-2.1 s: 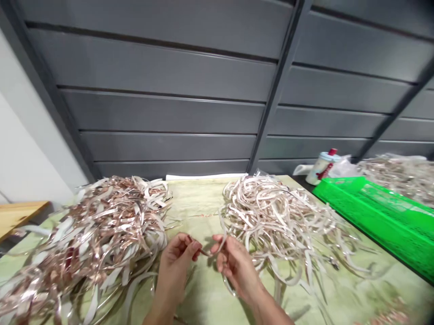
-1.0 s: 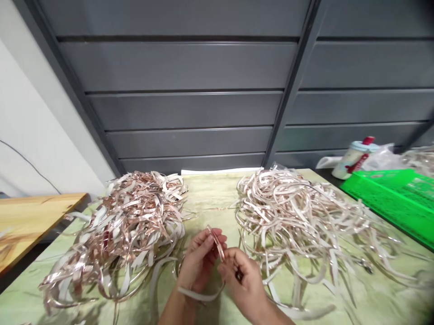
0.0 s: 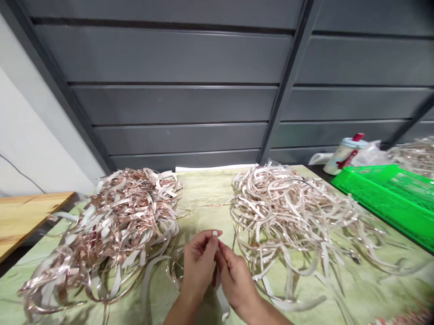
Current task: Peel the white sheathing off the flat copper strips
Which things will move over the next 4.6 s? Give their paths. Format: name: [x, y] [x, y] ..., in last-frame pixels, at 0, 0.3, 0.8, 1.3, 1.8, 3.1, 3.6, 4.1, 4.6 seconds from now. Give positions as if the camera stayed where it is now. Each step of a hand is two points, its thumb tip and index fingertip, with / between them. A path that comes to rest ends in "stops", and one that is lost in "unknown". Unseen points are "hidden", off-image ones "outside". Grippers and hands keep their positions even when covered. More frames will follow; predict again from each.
left hand: [218, 234]/[220, 234] [218, 234]/[220, 236] [213, 236]/[218, 241] [215, 236]/[220, 239] [214, 236]/[220, 241] [214, 234]/[220, 243] [216, 236]/[220, 242] [215, 240]/[218, 248] [215, 239]/[218, 246]
right hand: [215, 249]/[208, 254] [215, 252]/[207, 254] [212, 257]/[204, 264] [213, 255]/[203, 253] [213, 257]/[205, 263] [214, 258]/[204, 256] [215, 254]/[206, 254] [215, 262]/[206, 268] [214, 260]/[205, 261]

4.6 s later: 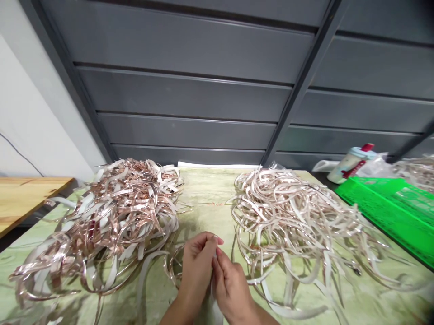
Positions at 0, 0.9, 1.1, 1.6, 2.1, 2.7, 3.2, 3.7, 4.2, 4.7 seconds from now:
white-sheathed flat copper strip: [214, 296] [210, 309] [209, 312] [207, 313] [229, 245] [217, 237] [218, 236] [209, 238] [208, 236] [207, 235]
left hand: [218, 239]/[220, 246] [227, 243]/[225, 241] [229, 245]/[228, 245] [228, 246]/[228, 245] [230, 247]/[234, 242] [227, 247]/[233, 253] [228, 246]/[233, 256] [228, 245]/[227, 240] [207, 231]/[213, 235] [203, 229]/[207, 233]
right hand: [215, 260]/[205, 260] [233, 241]/[229, 245] [236, 239]/[233, 250] [233, 239]/[234, 251] [239, 238]/[243, 251] [232, 240]/[233, 255] [233, 237]/[234, 254] [232, 238]/[232, 244] [230, 227]/[226, 242] [217, 221]/[225, 241]

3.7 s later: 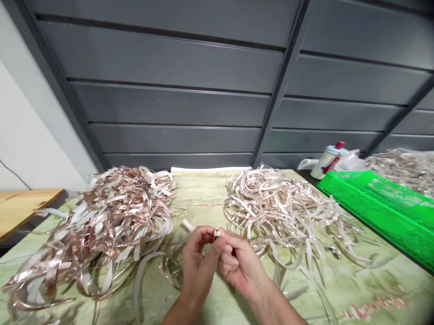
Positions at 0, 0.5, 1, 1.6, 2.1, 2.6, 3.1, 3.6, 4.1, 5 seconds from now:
white-sheathed flat copper strip: [200, 232] [199, 230] [198, 229] [198, 227] [194, 234] [188, 213] [196, 200] [197, 195] [191, 203] [198, 202]
thin curled sheathing piece: hidden hidden hidden hidden [206, 228] [195, 205] [208, 192] [212, 186] [210, 191] [216, 185]
left hand: [218, 236]/[217, 233] [199, 226]/[204, 229] [195, 224]/[199, 228] [200, 225]/[206, 226] [192, 220]/[199, 224] [184, 209]/[187, 202] [201, 199]/[204, 198] [195, 196]/[198, 194] [191, 196]/[198, 201] [200, 197]/[203, 197]
right hand: [220, 229]/[221, 236] [218, 219]/[216, 234] [207, 216]/[215, 234] [209, 215]/[210, 234] [215, 214]/[213, 232] [198, 219]/[207, 229] [206, 198]/[205, 212] [211, 183]/[212, 199] [212, 186]/[211, 196] [213, 187]/[215, 202]

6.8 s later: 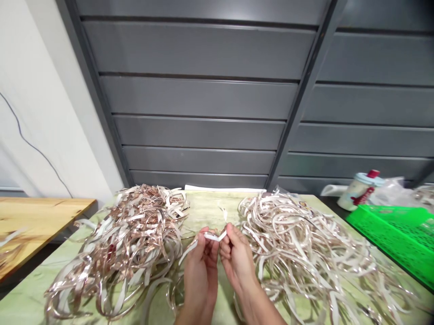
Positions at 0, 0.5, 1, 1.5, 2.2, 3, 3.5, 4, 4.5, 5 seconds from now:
white-sheathed flat copper strip: [205, 236] [206, 244] [199, 235] [200, 239] [202, 236] [211, 246] [208, 248] [200, 243] [205, 243] [205, 244]
thin curled sheathing piece: [225, 221] [216, 231] [214, 233] [221, 229] [225, 231] [224, 232] [223, 234] [223, 235] [224, 229] [225, 231]
left hand: [205, 235]/[206, 229] [206, 238]/[207, 239] [198, 231]/[202, 232] [200, 234]/[203, 233] [200, 233]/[206, 234] [212, 241]/[217, 239] [217, 246]/[218, 242] [200, 239]/[202, 239] [208, 240]/[210, 236] [211, 242]/[208, 237]
right hand: [226, 223]/[229, 238] [221, 228]/[224, 239] [218, 236]/[223, 244] [222, 230]/[222, 236] [231, 234]/[232, 238] [226, 231]/[225, 240] [226, 232]/[227, 242] [234, 238]/[236, 230] [216, 241]/[217, 245] [222, 232]/[220, 239]

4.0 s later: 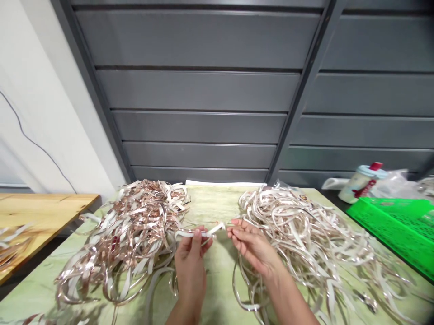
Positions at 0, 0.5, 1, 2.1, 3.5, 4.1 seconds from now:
white-sheathed flat copper strip: [200, 235] [205, 235] [205, 235] [206, 237] [235, 275] [209, 280]
thin curled sheathing piece: [223, 227] [223, 221] [224, 223] [230, 225] [246, 235] [317, 229]
left hand: [200, 231]/[202, 231] [208, 232]/[210, 228] [211, 233]/[208, 228] [208, 235]/[201, 233] [240, 250]/[242, 244] [217, 235]/[219, 242]
right hand: [233, 229]/[235, 222] [216, 232]/[217, 236] [222, 224]/[220, 230] [230, 227]/[229, 234] [243, 232]/[250, 249] [317, 228]/[316, 235]

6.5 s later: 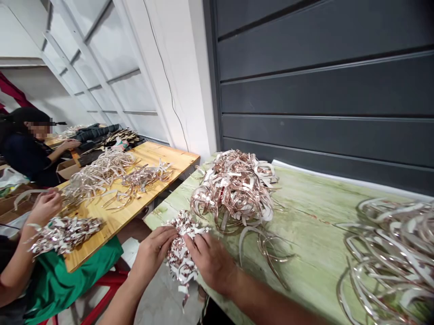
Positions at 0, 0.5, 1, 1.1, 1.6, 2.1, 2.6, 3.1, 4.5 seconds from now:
white-sheathed flat copper strip: [245, 232] [245, 232] [244, 233] [242, 230] [304, 218] [345, 258] [371, 290] [370, 258] [363, 302]
right hand: [195, 251]/[185, 236] [253, 304]/[237, 282] [274, 247]/[275, 256] [276, 247]/[275, 258] [348, 245]/[358, 275] outside/[391, 280] [374, 244]/[370, 270] [408, 260]/[378, 237] [393, 274]/[371, 281]

